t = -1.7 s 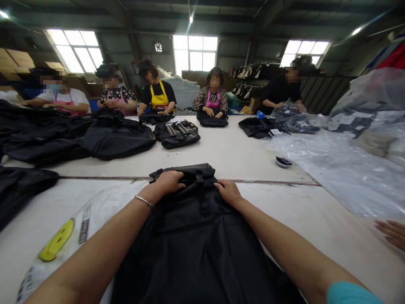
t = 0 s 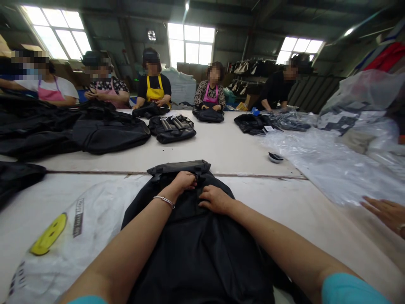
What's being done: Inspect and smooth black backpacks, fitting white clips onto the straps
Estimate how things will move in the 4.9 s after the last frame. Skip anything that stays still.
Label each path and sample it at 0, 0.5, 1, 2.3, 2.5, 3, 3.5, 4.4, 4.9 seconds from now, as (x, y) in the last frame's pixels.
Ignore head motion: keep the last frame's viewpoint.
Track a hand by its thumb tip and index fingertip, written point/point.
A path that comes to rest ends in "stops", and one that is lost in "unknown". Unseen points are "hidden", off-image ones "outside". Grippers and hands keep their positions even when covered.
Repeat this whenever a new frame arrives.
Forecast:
black backpack with buckled flap: (190, 232) (189, 230) (189, 230) (192, 231) (193, 232) (192, 238) (193, 253) (183, 250) (180, 248)
left hand: (195, 178)/(197, 180) (200, 167)/(198, 178) unknown
right hand: (200, 206)/(199, 200) (200, 202)/(201, 202) (210, 227)/(212, 226) (220, 242)/(218, 245) (225, 254)/(224, 257) outside outside (164, 221)/(161, 219) (154, 223)/(157, 217)

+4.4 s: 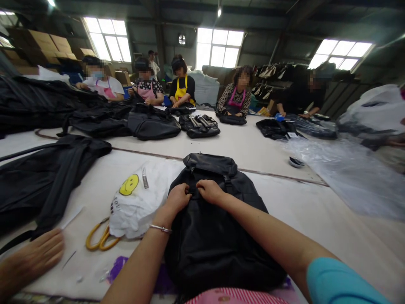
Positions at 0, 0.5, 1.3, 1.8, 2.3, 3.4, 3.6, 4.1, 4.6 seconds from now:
black backpack with buckled flap: (212, 213) (209, 211) (209, 210) (213, 210) (215, 216) (212, 207) (209, 206) (215, 202) (214, 202)
left hand: (190, 195)/(190, 189) (188, 185)/(189, 186) (195, 161)/(196, 167) (194, 161)/(191, 163) unknown
right hand: (199, 190)/(196, 189) (191, 191)/(192, 188) (192, 198)/(197, 199) (195, 214)/(199, 216) (196, 258)/(202, 262) (239, 167)/(238, 163) (234, 162)/(236, 163) (237, 156)/(236, 158) (234, 160)/(239, 156)

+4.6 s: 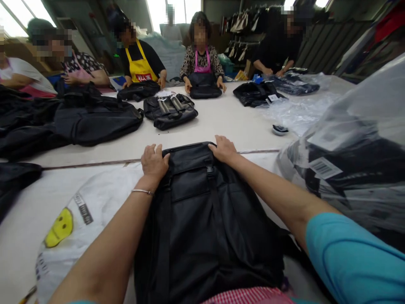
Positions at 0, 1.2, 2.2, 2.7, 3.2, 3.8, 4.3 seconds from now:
black backpack with buckled flap: (195, 207) (206, 252) (205, 255) (200, 265) (197, 259) (198, 259) (199, 264)
left hand: (170, 157)/(162, 149) outside outside/(146, 284) outside/(169, 274) outside/(169, 295) outside outside
right hand: (210, 149)/(216, 142) outside/(247, 283) (271, 292)/(278, 284) (268, 284)/(269, 266) (221, 277)/(223, 252) (225, 279)/(224, 252) outside/(177, 278)

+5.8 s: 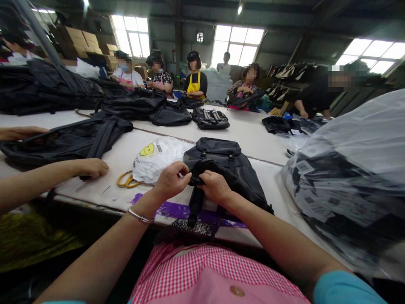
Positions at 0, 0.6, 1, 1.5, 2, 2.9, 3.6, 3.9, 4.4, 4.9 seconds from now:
left hand: (191, 176)/(191, 176) (186, 185)/(187, 191) (192, 190)/(199, 178) (194, 189)/(199, 191) (190, 189)/(198, 188) (221, 189)/(223, 185) (209, 184)/(212, 179) (198, 181)/(196, 184) (195, 186)/(195, 176) (189, 176)/(191, 175)
right hand: (199, 185)/(200, 182) (216, 187)/(214, 176) (255, 210)/(246, 189) (252, 201)/(247, 195) (252, 203)/(248, 193) (255, 195)/(255, 195) (245, 187)/(239, 187) (246, 197)/(244, 188) (254, 193)/(249, 191) (253, 190)/(252, 188)

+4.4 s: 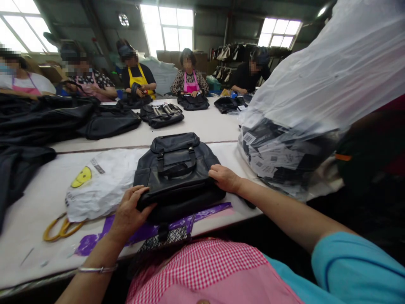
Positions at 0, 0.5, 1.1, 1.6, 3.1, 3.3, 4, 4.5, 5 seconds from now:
left hand: (152, 200)/(149, 189) (143, 191)/(146, 189) (150, 202)/(159, 191) (166, 202)/(170, 201) (188, 192)/(194, 189) (188, 187)/(192, 185) (190, 195)/(197, 187) (193, 196)/(199, 189) (147, 207)/(159, 196)
right hand: (216, 179)/(211, 179) (214, 176)/(213, 174) (215, 181)/(214, 184) (209, 190)/(201, 188) (208, 220)/(201, 215) (191, 224)/(180, 212) (212, 204)/(202, 195) (215, 190)/(205, 184) (220, 189)/(206, 187)

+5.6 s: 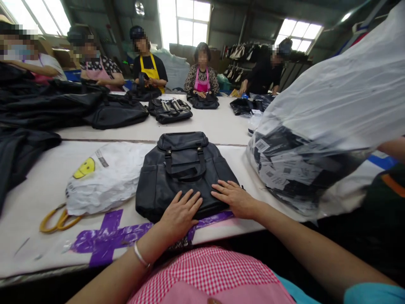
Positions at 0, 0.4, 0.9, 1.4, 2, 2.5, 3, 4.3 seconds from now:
black backpack with buckled flap: (185, 171) (187, 170) (185, 172) (188, 174) (188, 170) (186, 113) (195, 129) (201, 170)
left hand: (199, 219)/(205, 199) (195, 219)/(204, 202) (186, 214)/(193, 199) (193, 229)/(192, 221) (190, 209)/(190, 208) (168, 224)/(176, 213) (161, 207)/(164, 204) unknown
right hand: (228, 203)/(211, 194) (203, 195)/(200, 176) (200, 202)/(195, 185) (193, 217)/(189, 195) (195, 202)/(194, 195) (194, 97)/(197, 97) (211, 128)/(210, 126) (217, 198)/(213, 198)

